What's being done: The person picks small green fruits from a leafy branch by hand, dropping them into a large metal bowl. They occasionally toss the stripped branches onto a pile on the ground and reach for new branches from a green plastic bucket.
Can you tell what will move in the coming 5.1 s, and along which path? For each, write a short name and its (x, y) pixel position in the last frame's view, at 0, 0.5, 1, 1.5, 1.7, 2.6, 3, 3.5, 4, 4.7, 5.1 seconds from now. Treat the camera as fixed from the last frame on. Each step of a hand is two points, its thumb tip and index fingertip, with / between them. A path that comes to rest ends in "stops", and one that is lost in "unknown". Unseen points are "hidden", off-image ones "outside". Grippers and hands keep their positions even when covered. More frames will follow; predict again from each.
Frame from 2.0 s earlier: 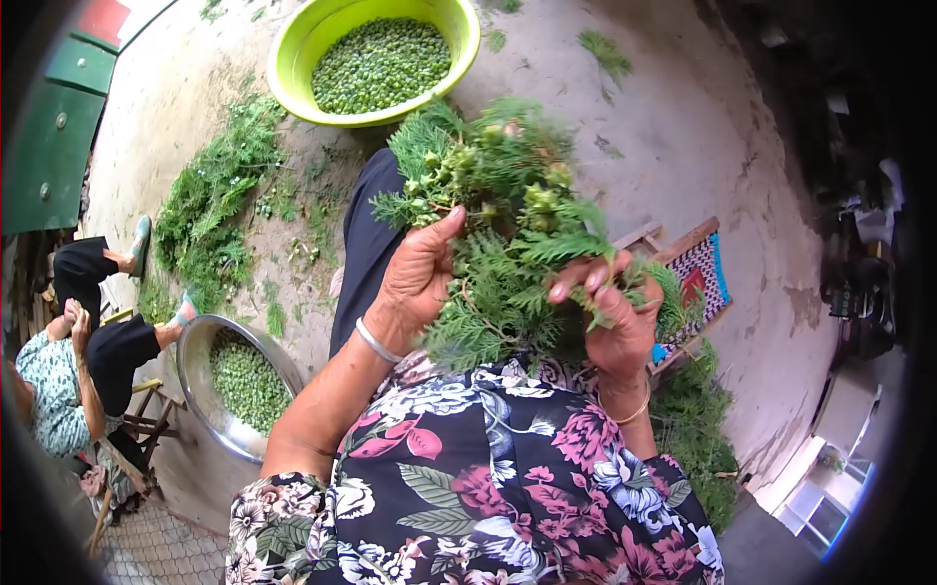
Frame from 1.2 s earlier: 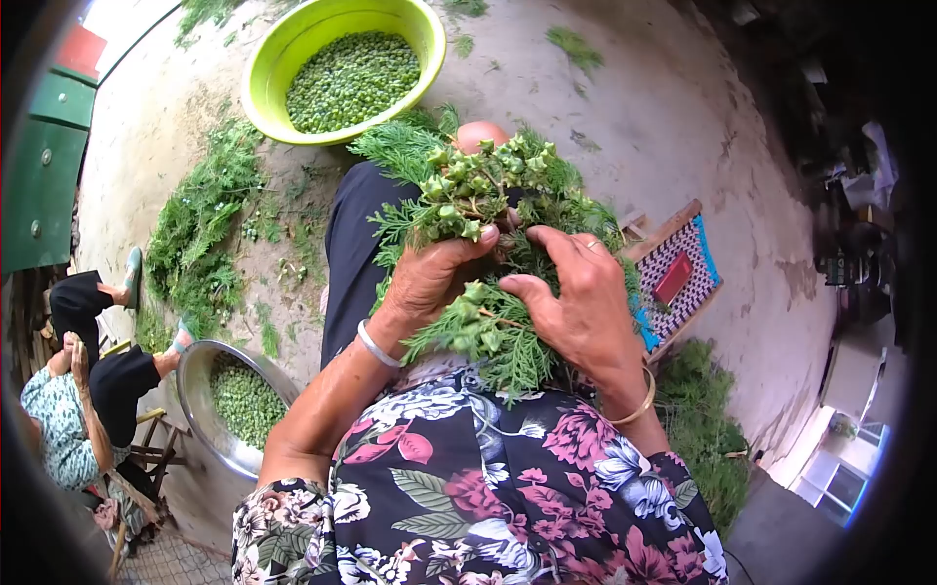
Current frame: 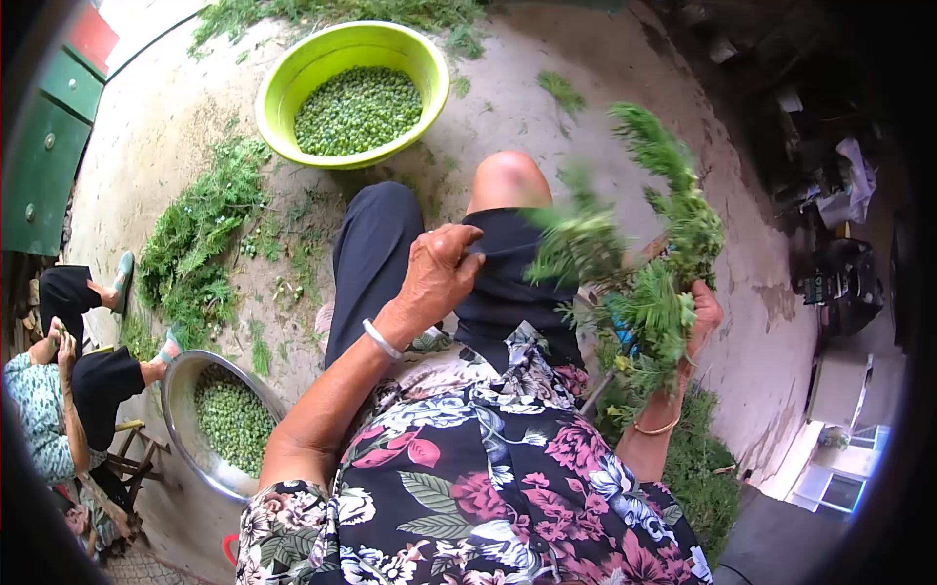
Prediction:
leafy cypress branch with green cones: (644, 271) (660, 291) (641, 265) (509, 220) (497, 228) (465, 240) (470, 236) (468, 237) (463, 237) stops
handful of small green cones: hidden hidden hidden hidden hidden hidden hidden (349, 255) hidden hidden (349, 278)
left hand: (483, 262)/(485, 237) (538, 247)/(541, 237) (452, 121)/(447, 130) (361, 216)/(362, 214) (392, 242)/(391, 237) (439, 312)/(416, 273) (425, 288)/(406, 262) (360, 250)/(365, 243) (418, 281)/(416, 293) (413, 296)/(417, 311) (350, 248)/(362, 256)
right hand: (664, 281)/(665, 273) (681, 297)/(687, 282) (646, 278)/(651, 261) (545, 222)/(565, 233) (520, 226)/(531, 233) (462, 315)/(463, 291) (468, 306)/(466, 289) (469, 309)/(469, 288) (462, 316)/(456, 294) (463, 323)/(458, 305) (467, 328)/(458, 308)

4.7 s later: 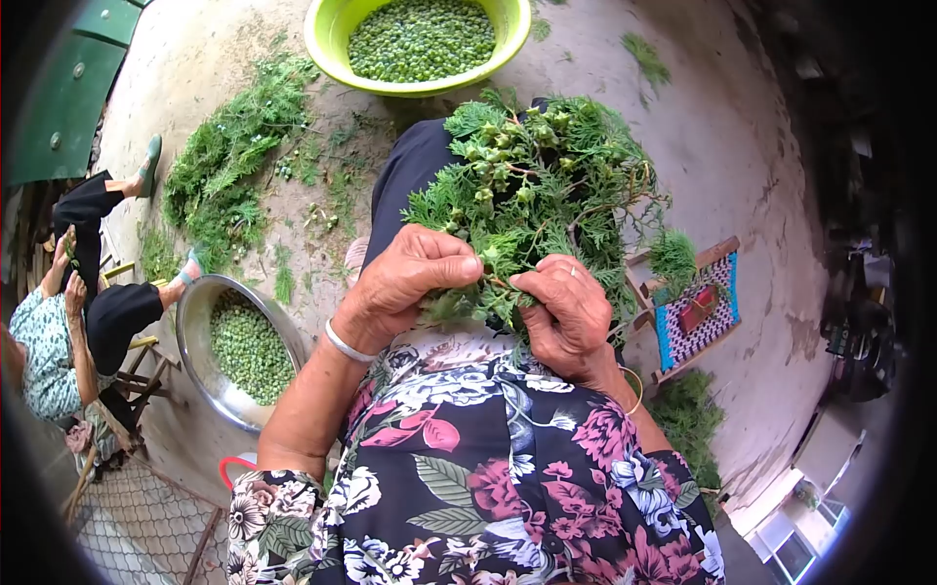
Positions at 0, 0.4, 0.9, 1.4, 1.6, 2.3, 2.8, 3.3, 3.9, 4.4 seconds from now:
handful of small green cones: hidden (398, 227) hidden hidden hidden hidden (478, 322) outside hidden hidden
left hand: (471, 260)/(471, 275) (405, 192)/(417, 203) (486, 261)/(481, 251) (456, 244)/(464, 235) (489, 246)/(496, 228) (508, 288)/(503, 266) (471, 319)/(501, 314) outside (480, 192)/(482, 190) (508, 272)/(503, 268)
right hand: (521, 298)/(522, 280) (523, 304)/(522, 284) (519, 300)/(519, 281) (548, 242)/(542, 250) (535, 249)/(533, 252) (521, 269)/(526, 263) (557, 234)/(555, 238) (521, 329)/(516, 311) (511, 341)/(534, 336) (522, 336)/(519, 316)

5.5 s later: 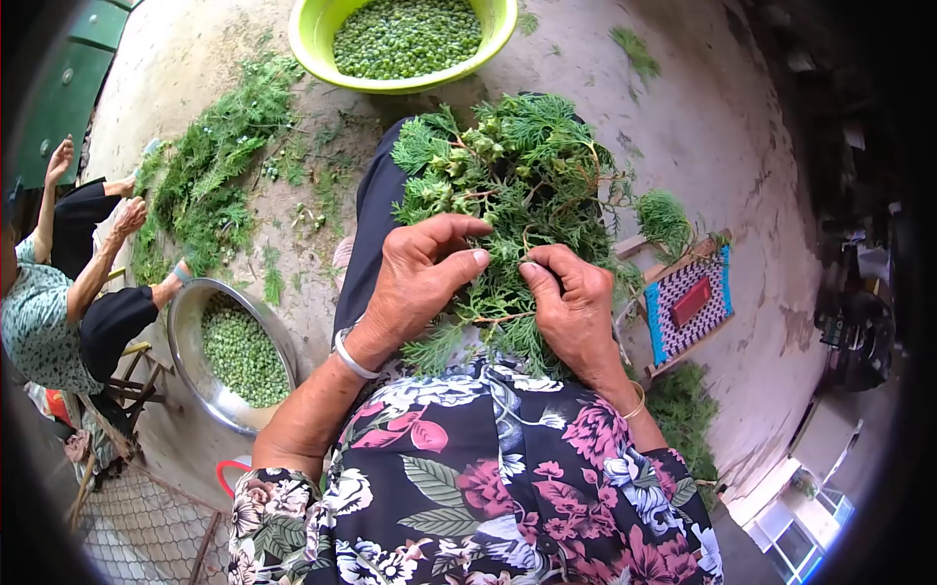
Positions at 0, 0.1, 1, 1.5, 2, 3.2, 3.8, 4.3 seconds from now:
leafy cypress branch with green cones: (512, 212) (512, 212) (504, 216) (508, 213) (496, 200) (516, 203) (509, 213) (514, 211)
left hand: (483, 258)/(486, 245) (490, 263)/(497, 241) (471, 266)/(472, 274) (468, 235)/(468, 226) (479, 247)/(482, 222) (434, 245)/(420, 224) (309, 209)/(337, 221) (394, 217)/(396, 209)
right hand: (528, 267)/(530, 261) (528, 269)/(529, 262) (517, 278)/(526, 273) (536, 273)/(546, 258) (496, 259)/(501, 241) (487, 264)/(499, 263) stops

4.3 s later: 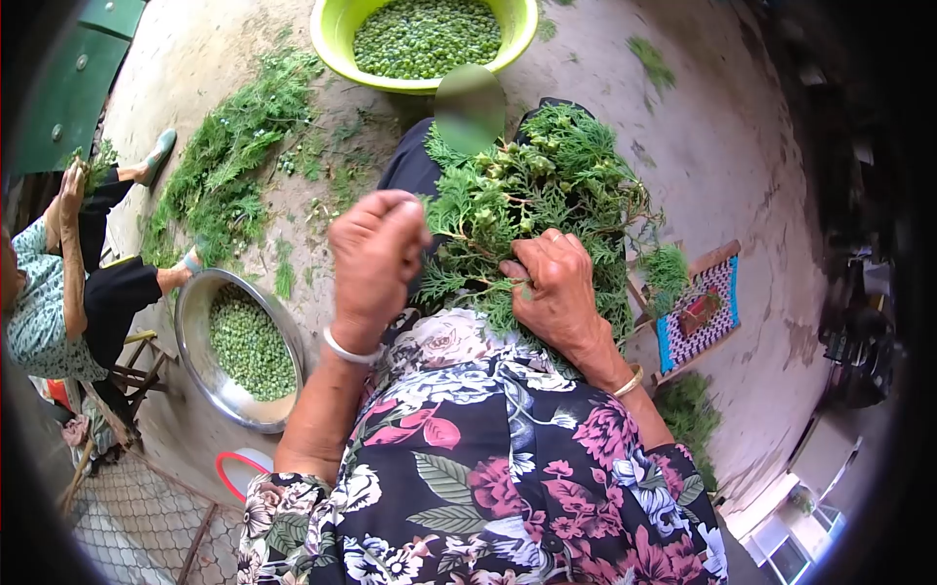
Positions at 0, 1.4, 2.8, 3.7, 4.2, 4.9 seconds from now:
left hand: (420, 214)/(423, 206) outside (492, 235)/(495, 227) (482, 273)/(494, 259) (454, 223)/(455, 218) (499, 212)/(503, 222)
right hand: (511, 267)/(521, 265) (513, 269)/(524, 267) (530, 262)/(532, 249) (532, 275)/(527, 256) (536, 315)/(502, 295) (519, 312)/(513, 296)

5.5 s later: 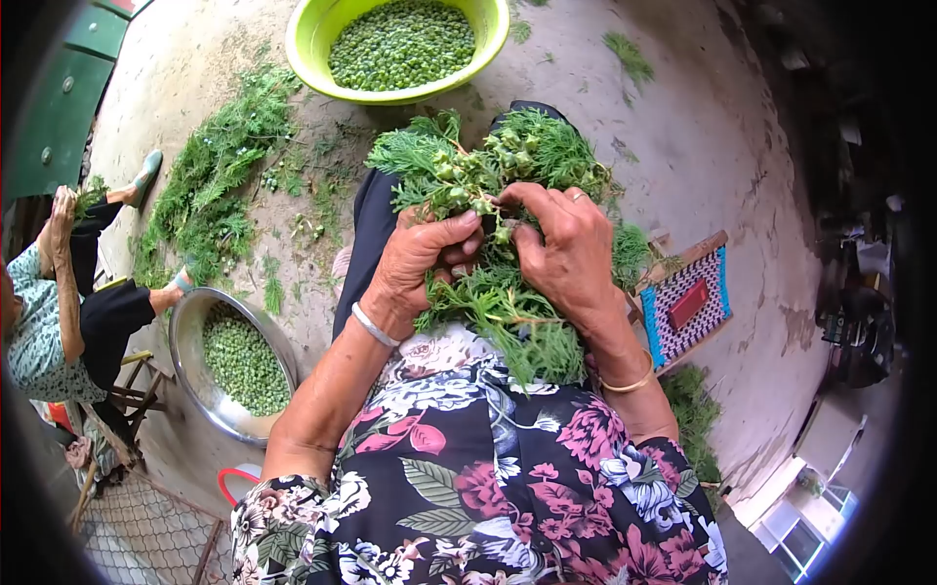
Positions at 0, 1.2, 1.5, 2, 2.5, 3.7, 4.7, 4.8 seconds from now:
left hand: (477, 215)/(482, 206) (454, 256)/(452, 253) (459, 231)/(442, 206) (434, 203)/(444, 192) (424, 168)/(426, 191) (436, 224)/(448, 197) (438, 233)/(435, 227) (454, 231)/(437, 227)
right hand: (521, 227)/(514, 201) (515, 215)/(509, 199) (502, 217)/(497, 203) (513, 217)/(505, 203) stops

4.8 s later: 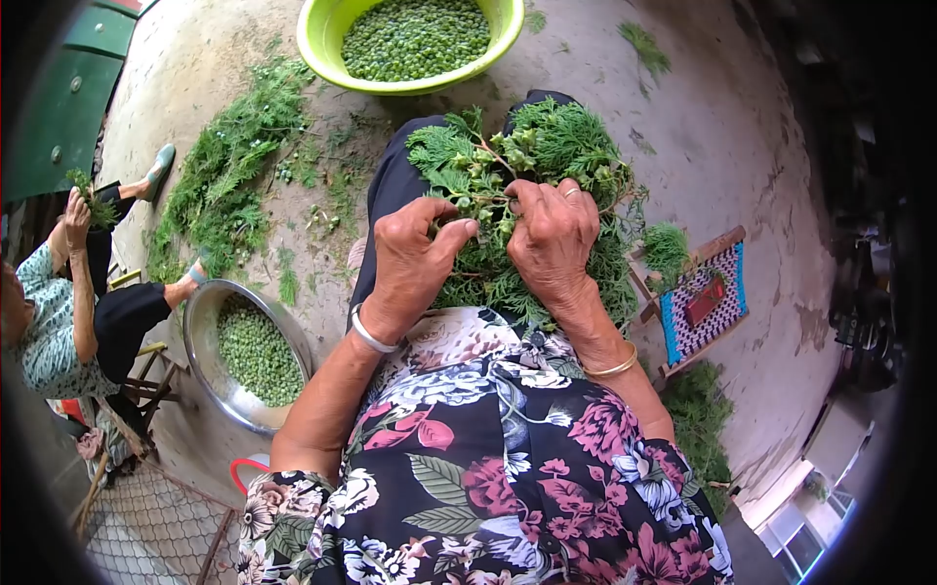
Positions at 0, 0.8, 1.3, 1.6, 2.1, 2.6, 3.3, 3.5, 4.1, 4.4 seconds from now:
left hand: (469, 223)/(453, 218) (454, 245)/(458, 249) outside (415, 22)/(417, 14) (502, 227)/(494, 225) (492, 228)/(498, 242) (475, 257)/(480, 253) (453, 228)/(452, 214) (480, 204)/(486, 210) (474, 234)/(488, 245)

